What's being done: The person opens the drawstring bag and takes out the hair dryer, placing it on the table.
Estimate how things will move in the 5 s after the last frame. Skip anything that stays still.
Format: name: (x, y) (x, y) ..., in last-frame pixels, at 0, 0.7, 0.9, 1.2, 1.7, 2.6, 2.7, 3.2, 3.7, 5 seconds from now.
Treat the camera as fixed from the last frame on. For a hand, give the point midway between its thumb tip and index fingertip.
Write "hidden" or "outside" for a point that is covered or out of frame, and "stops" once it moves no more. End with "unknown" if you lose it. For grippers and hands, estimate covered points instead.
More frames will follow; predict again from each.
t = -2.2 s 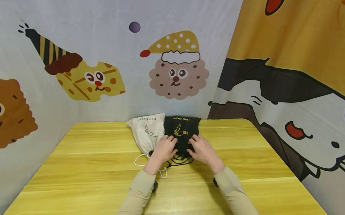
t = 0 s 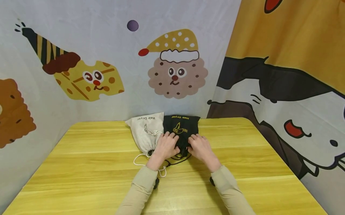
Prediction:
right hand: (191, 147) (194, 145) (194, 145) (194, 144) (195, 145) (197, 144) (197, 145) (199, 144) (201, 145) (202, 146)

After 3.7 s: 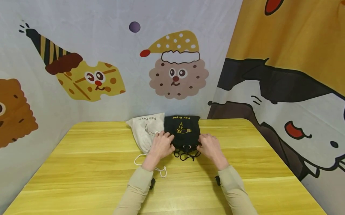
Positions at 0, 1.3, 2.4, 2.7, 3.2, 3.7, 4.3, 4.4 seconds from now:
right hand: (201, 145) (202, 147) (207, 147) (207, 147) (206, 148) (194, 153) (192, 151) (190, 149)

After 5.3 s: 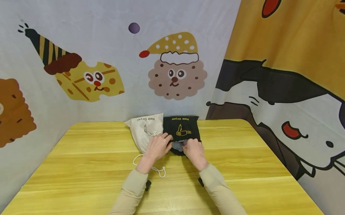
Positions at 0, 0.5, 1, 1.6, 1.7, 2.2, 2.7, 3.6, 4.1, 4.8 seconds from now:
black drawstring bag: (182, 134) (182, 135) (183, 136) (187, 138) (188, 138) (190, 138) (190, 138) (194, 143) stops
pink hair dryer: (185, 144) (186, 144) (189, 145) (198, 148) (200, 148) (204, 148) (204, 148) hidden hidden (219, 150)
left hand: (173, 141) (173, 141) (176, 145) (183, 150) (181, 148) (172, 136) (169, 133) (168, 138) stops
right hand: (186, 149) (188, 149) (192, 150) (201, 151) (203, 151) (207, 150) (207, 150) (214, 151) (216, 151) (221, 151)

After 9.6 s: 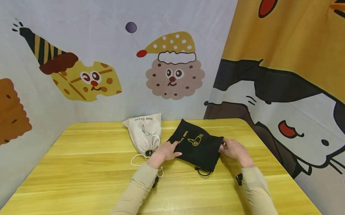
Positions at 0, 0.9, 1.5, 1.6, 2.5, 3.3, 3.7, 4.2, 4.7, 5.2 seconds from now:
right hand: (222, 148) (220, 145) (220, 143) (221, 144) (225, 146) (229, 147) (231, 148) stops

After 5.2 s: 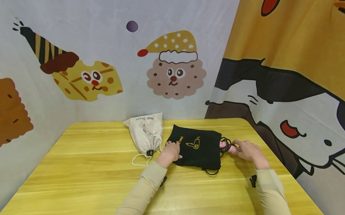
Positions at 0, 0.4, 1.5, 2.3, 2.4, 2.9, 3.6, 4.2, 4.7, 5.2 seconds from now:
black drawstring bag: (196, 148) (194, 151) (193, 154) stops
right hand: (234, 150) (233, 148) (234, 147) (235, 149) (236, 149) (237, 150) (237, 150) (238, 149) (238, 149) (243, 149)

